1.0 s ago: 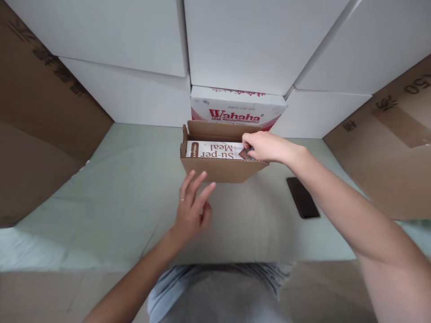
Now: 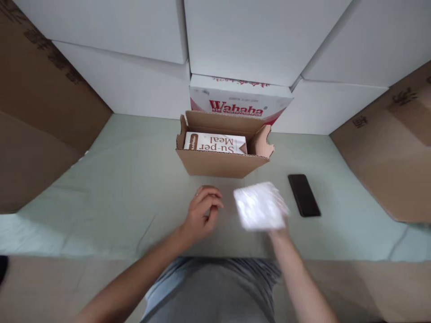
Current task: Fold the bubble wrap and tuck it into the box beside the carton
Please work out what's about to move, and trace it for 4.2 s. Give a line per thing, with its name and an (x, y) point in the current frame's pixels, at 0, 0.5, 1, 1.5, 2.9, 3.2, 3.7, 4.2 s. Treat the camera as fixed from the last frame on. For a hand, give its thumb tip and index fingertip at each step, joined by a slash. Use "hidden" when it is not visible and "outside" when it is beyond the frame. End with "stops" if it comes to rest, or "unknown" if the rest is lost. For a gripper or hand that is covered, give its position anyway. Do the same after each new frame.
bubble wrap sheet: (259, 207) (232, 211) (230, 213) (222, 213) (223, 207) (223, 203) (222, 200) (223, 200)
left hand: (216, 204)/(225, 208) (223, 211)/(221, 211) (211, 206)/(208, 199) (195, 207)/(194, 199) (197, 228)/(205, 224) (199, 214)/(205, 212) (194, 208)/(196, 197) (202, 224)/(206, 210)
right hand: (261, 198)/(255, 199) (227, 224)/(231, 226) (233, 220)/(233, 216) (241, 213)/(251, 198) (254, 234)/(241, 214) (248, 224)/(253, 210) (245, 210)/(250, 196) (246, 208)/(247, 197)

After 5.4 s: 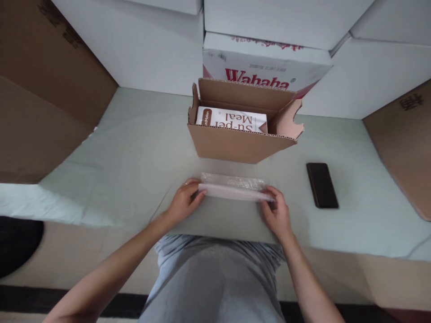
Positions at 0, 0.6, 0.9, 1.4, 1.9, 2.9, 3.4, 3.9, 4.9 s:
bubble wrap sheet: (233, 188) (233, 187) (233, 188) (233, 193) (228, 205) (229, 198) (228, 196) (230, 194) (237, 207)
left hand: (205, 191)/(206, 192) (205, 184)/(207, 174) (206, 185)/(207, 176) (208, 203)/(209, 192) (211, 224)/(214, 217) (225, 206)/(228, 193) (224, 218)/(226, 197) (222, 194)/(222, 182) (228, 211)/(231, 188)
right hand: (262, 201)/(265, 187) (260, 190)/(262, 177) (234, 205)/(238, 185) (234, 209)/(235, 187) (235, 223)/(223, 212) (236, 224)/(235, 210) (234, 219)/(226, 204) (239, 210)/(239, 195) (244, 214)/(246, 194)

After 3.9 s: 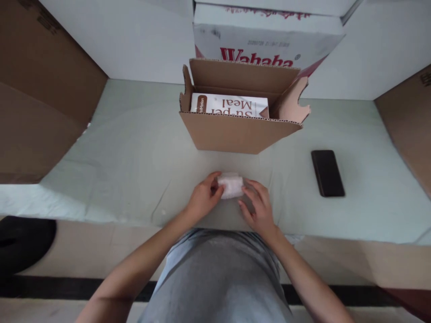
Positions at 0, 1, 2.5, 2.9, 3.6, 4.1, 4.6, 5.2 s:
open brown cardboard box: (240, 109) (240, 109) (238, 111) (237, 97) (239, 161) (230, 124) (236, 113) (236, 113)
bubble wrap sheet: (230, 186) (238, 199) (275, 122) (273, 114) stops
left hand: (222, 187)/(222, 174) (229, 204)/(231, 180) (235, 137)/(226, 134) (198, 125)/(180, 79) unknown
right hand: (240, 202)/(240, 186) (245, 206)/(247, 185) (273, 120)/(274, 126) (314, 120)/(312, 100) (244, 185)/(243, 176) (258, 166)/(268, 146) (303, 106)/(297, 98) (274, 102)/(262, 103)

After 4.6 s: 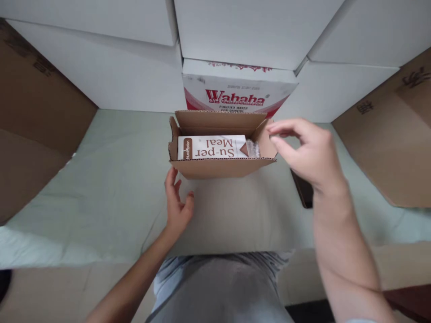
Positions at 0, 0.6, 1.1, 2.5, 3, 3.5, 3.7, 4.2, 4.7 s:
bubble wrap sheet: (253, 149) (253, 141) (269, 206) (220, 219) (224, 216) (221, 217) (217, 207) stops
left hand: (194, 191)/(174, 169) (200, 195)/(180, 170) (199, 202)/(195, 185) (209, 204)/(211, 204) (212, 229)/(221, 220) (200, 246)/(208, 235) (200, 231)/(200, 232) (191, 214)/(193, 196) (194, 226)/(201, 214)
right hand: (275, 142)/(270, 136) (253, 134)/(244, 134) (292, 205)/(283, 194) (229, 227)/(223, 213) (248, 219)/(235, 207) (256, 229)/(241, 223) (257, 233)/(244, 223) (245, 210)/(247, 199) (245, 210)/(242, 200)

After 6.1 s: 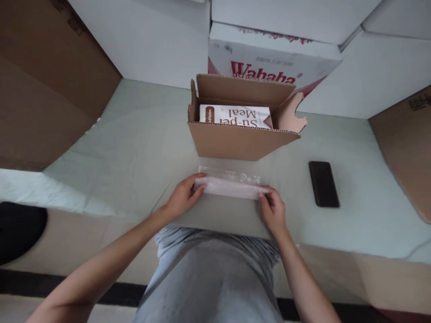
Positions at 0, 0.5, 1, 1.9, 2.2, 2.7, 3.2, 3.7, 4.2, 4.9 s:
bubble wrap sheet: (230, 183) (230, 183) (225, 183) (229, 196) (229, 191) (225, 182) (228, 188) (224, 177) (222, 187) (340, 96)
left hand: (204, 186)/(206, 175) (203, 180)/(204, 163) unknown
right hand: (260, 197)/(258, 190) (257, 185)/(257, 183) (253, 191)/(249, 180) (242, 218)/(232, 210) (239, 218)/(231, 210) (235, 205)/(229, 192) (236, 200)/(229, 188) (233, 191)/(227, 176) (232, 196)/(226, 186) (354, 96)/(371, 79)

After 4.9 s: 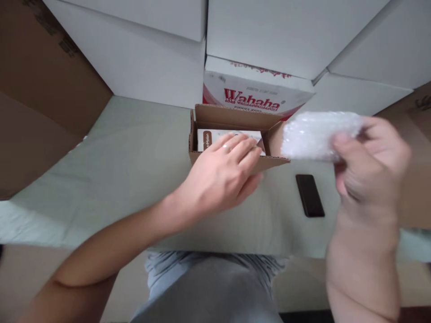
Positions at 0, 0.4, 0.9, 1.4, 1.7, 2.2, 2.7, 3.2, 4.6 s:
open brown cardboard box: (238, 142) (239, 143) (239, 144) (243, 141) (237, 144) (248, 171) (241, 141) (243, 139) (243, 139)
bubble wrap sheet: (320, 137) (282, 136) (269, 144) (266, 147) (266, 147) (266, 147) (266, 147) (266, 147) (264, 210)
left hand: (261, 177)/(264, 160) (262, 174)/(238, 166) (251, 171)/(237, 164) (224, 156)/(228, 128) (198, 176)/(187, 152) (206, 202)/(199, 188) (210, 179)/(194, 152) (208, 179)/(193, 152) (229, 215)/(228, 189)
right hand: (329, 135)/(340, 123) (286, 131)/(290, 125) (267, 143)/(269, 138) (315, 129)/(306, 123) (258, 181)/(262, 165) (258, 202)/(257, 200) (257, 180)/(265, 159) (283, 138)/(272, 135) (262, 206)/(255, 205)

